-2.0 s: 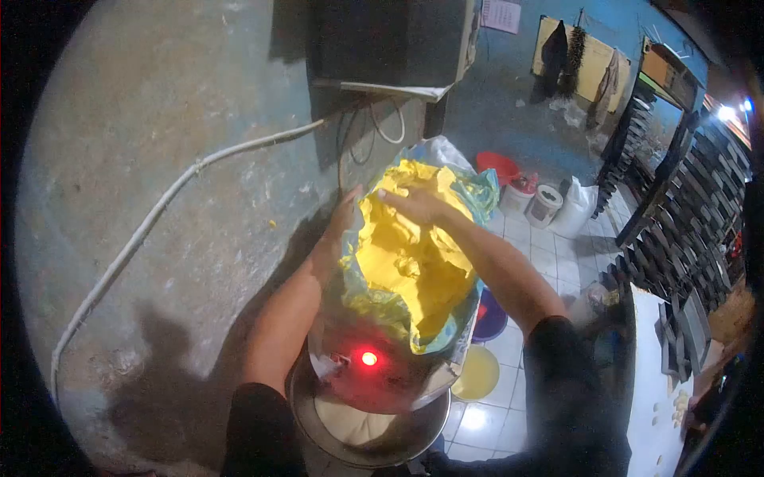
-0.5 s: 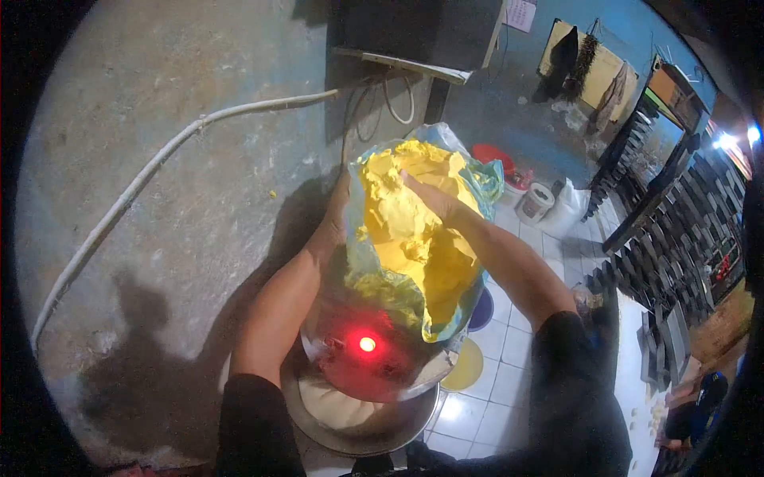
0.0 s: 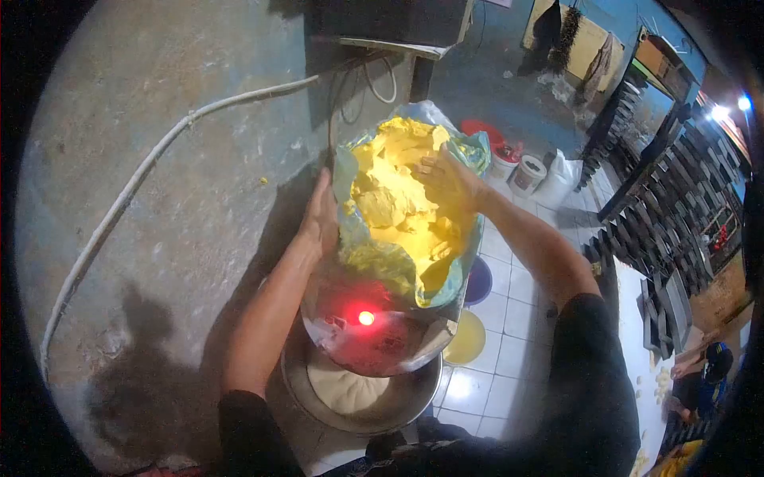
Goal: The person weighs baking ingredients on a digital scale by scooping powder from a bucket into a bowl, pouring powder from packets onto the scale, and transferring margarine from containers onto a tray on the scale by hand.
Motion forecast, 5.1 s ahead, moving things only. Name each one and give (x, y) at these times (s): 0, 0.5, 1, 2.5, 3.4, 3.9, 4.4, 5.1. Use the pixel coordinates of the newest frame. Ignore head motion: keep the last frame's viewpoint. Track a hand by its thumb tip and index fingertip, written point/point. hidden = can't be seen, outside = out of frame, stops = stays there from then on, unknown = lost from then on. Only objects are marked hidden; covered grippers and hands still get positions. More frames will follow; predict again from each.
large lump of yellow margarine: (392, 197) (397, 195) (384, 195) (404, 222) (392, 242) (395, 239) (437, 216) (473, 226)
left hand: (326, 170)/(359, 171) (324, 171)/(359, 170) (324, 163)/(357, 162) (385, 280)/(356, 277) (378, 267)/(351, 244) (380, 264)/(350, 243) (375, 259)/(346, 237) (351, 439)/(324, 428)
right hand: (446, 145)/(420, 163) (421, 161)/(394, 177) (402, 144)/(374, 166) (403, 180)/(390, 198) (393, 206)/(371, 224) (406, 233)/(379, 250) (481, 210)/(442, 211) (513, 235)/(477, 235)

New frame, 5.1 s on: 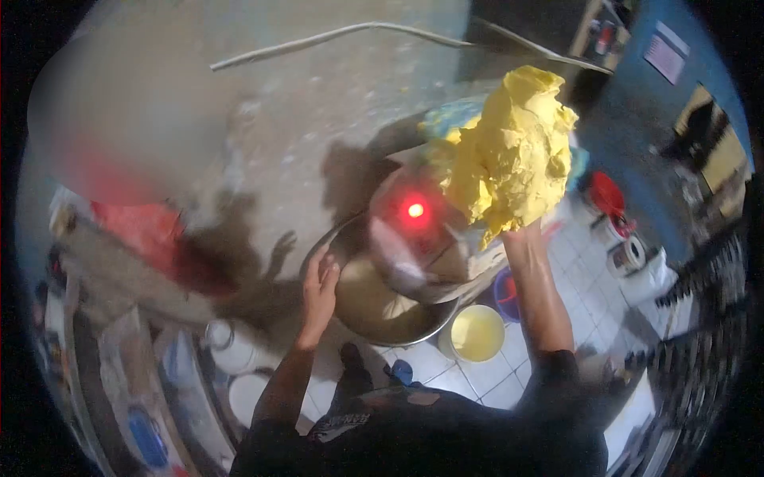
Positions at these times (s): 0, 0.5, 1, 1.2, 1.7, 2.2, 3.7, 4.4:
large lump of yellow margarine: (513, 153) (159, 273) (103, 408) (115, 431) (131, 439) (143, 446) (139, 447) (147, 445)
left hand: (335, 268)/(326, 248) (239, 397)/(243, 380) outside outside (169, 469)/(171, 471) (171, 464)/(171, 463) outside outside
right hand: (534, 163)/(506, 146) (174, 265)/(156, 263) (101, 389)/(99, 393) (105, 412)/(106, 418) (116, 427)/(123, 431) (130, 440)/(128, 436) (124, 431)/(113, 425) (142, 443)/(134, 445)

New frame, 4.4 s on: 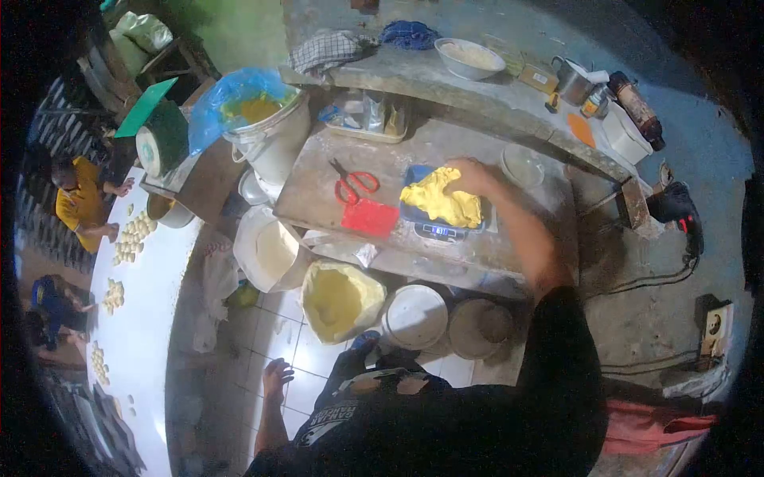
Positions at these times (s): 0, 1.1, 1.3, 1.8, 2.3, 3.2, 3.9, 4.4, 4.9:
handful of yellow margarine: hidden (522, 185) (502, 312) (489, 471) hidden hidden hidden hidden hidden
left hand: (284, 364)/(284, 359) (297, 320)/(301, 314) (327, 323)/(335, 315) (404, 354)/(415, 356) (402, 427)/(410, 423) (384, 395)/(393, 389) (319, 283)/(324, 273) (307, 289)/(312, 280) (314, 301)/(320, 292)
right hand: (447, 192)/(447, 164) (543, 188)/(531, 173) (517, 321)/(512, 311) (496, 466)/(503, 466) unknown

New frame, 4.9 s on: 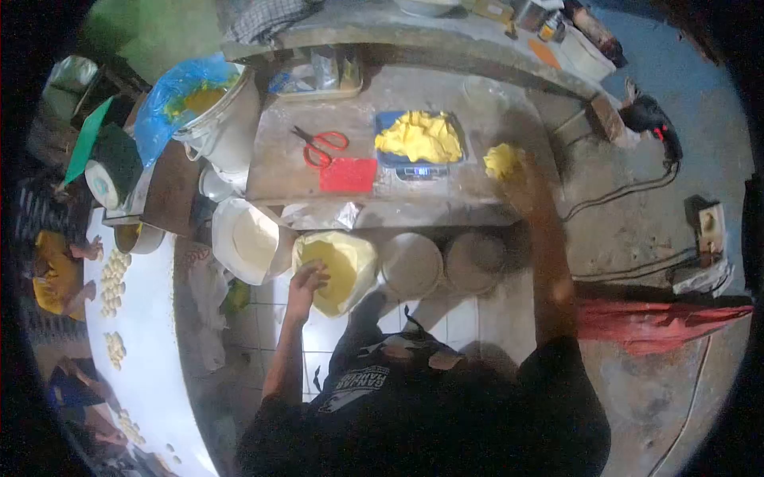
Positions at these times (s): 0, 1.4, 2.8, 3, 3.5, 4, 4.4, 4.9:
small piece of yellow margarine: (503, 162) (483, 138) (445, 116) (473, 158) (517, 238) (517, 303) (506, 276) (465, 143)
left hand: (318, 275)/(321, 264) (326, 247)/(328, 234) (325, 244)/(328, 234) (319, 248)/(322, 238) (346, 216)/(350, 205) (375, 167)/(378, 168) (376, 165)/(380, 170) (338, 193)/(341, 192)
right hand: (524, 157)/(505, 157) (478, 129)/(478, 130) (432, 127)/(445, 110) (446, 124)/(456, 113) (518, 236)/(518, 231) (514, 292)/(513, 290) (507, 269)/(505, 265) (454, 146)/(462, 140)

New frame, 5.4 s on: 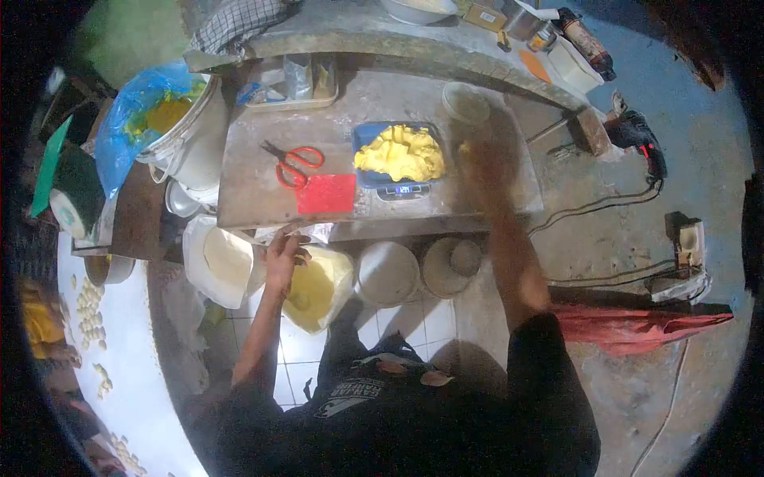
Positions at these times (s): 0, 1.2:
small piece of yellow margarine: (469, 155) (447, 147)
left hand: (296, 234)/(300, 228) (330, 209)/(333, 203)
right hand: (461, 153)/(468, 148) (429, 152)/(451, 146)

